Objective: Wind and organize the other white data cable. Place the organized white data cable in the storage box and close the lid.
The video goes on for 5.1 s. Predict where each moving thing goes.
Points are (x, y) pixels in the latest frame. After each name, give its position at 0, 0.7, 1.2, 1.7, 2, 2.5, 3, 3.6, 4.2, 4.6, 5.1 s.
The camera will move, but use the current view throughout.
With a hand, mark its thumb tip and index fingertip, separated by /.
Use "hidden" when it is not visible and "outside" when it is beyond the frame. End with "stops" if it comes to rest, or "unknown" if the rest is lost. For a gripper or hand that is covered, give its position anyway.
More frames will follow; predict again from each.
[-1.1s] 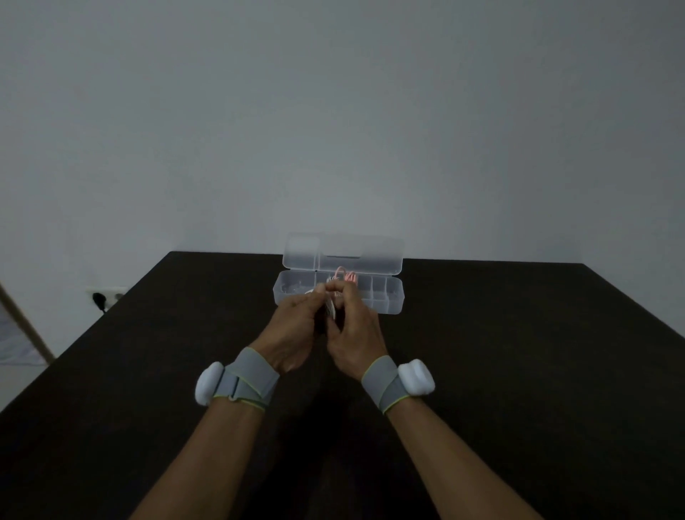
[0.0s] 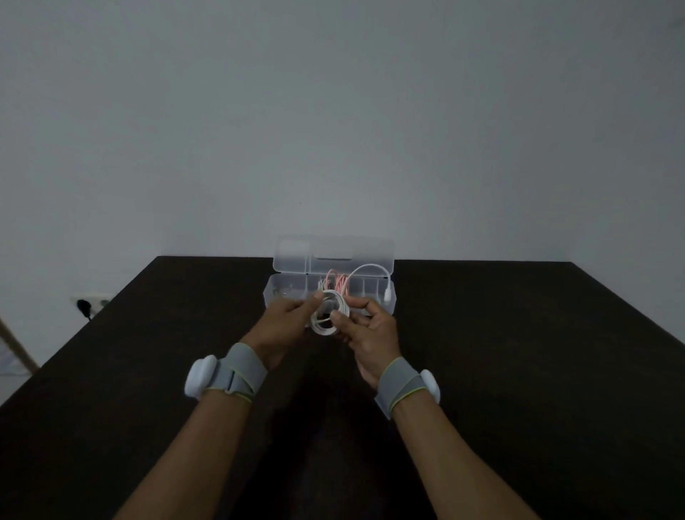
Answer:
coiled white data cable: (330, 312) (334, 320) (331, 325) (337, 335) (335, 305) (356, 275) (363, 270) (351, 277) (356, 286) stops
left hand: (321, 296)/(328, 309) (330, 306)/(332, 309) (327, 311)/(329, 319) (329, 320)/(338, 328) (326, 299)/(334, 301) (352, 277)/(353, 277) (352, 274)/(352, 284) (345, 294)/(354, 291) (348, 296)/(348, 285) (346, 297)/(356, 282) (345, 302)/(342, 273)
right hand: (331, 316)/(338, 302) (343, 299)/(341, 302) (334, 306)/(328, 300) (342, 313)/(335, 305) (342, 305)/(348, 287) (356, 280)/(372, 268) (366, 271)/(374, 262) (350, 273)/(350, 280) (363, 276)/(366, 287) (355, 279)/(353, 286) (359, 277)/(357, 275)

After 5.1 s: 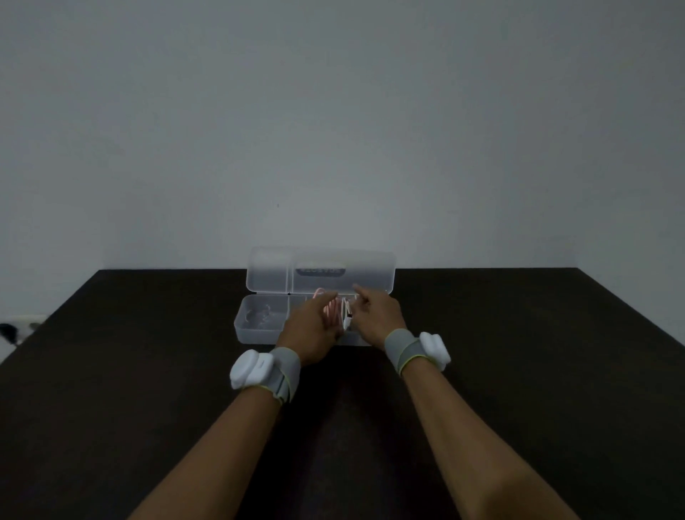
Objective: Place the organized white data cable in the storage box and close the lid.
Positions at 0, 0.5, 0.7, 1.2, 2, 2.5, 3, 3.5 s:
clear plastic storage box with hinged lids: (318, 307) (323, 309) (322, 309) (319, 318) (315, 314) (317, 315) (317, 281) (317, 269)
left hand: (339, 332)/(334, 294) (317, 266)/(317, 248) (319, 254)/(314, 242) (319, 318)/(317, 306) (255, 250)/(243, 263) (283, 313)/(276, 301) (288, 275)/(282, 268) (288, 260)/(285, 256)
right hand: (356, 299)/(352, 295) (356, 263)/(354, 255) (348, 251)/(354, 239) (352, 311)/(353, 311) (344, 303)/(347, 305) (338, 309)/(345, 293) (336, 274)/(341, 269) (335, 263)/(342, 259)

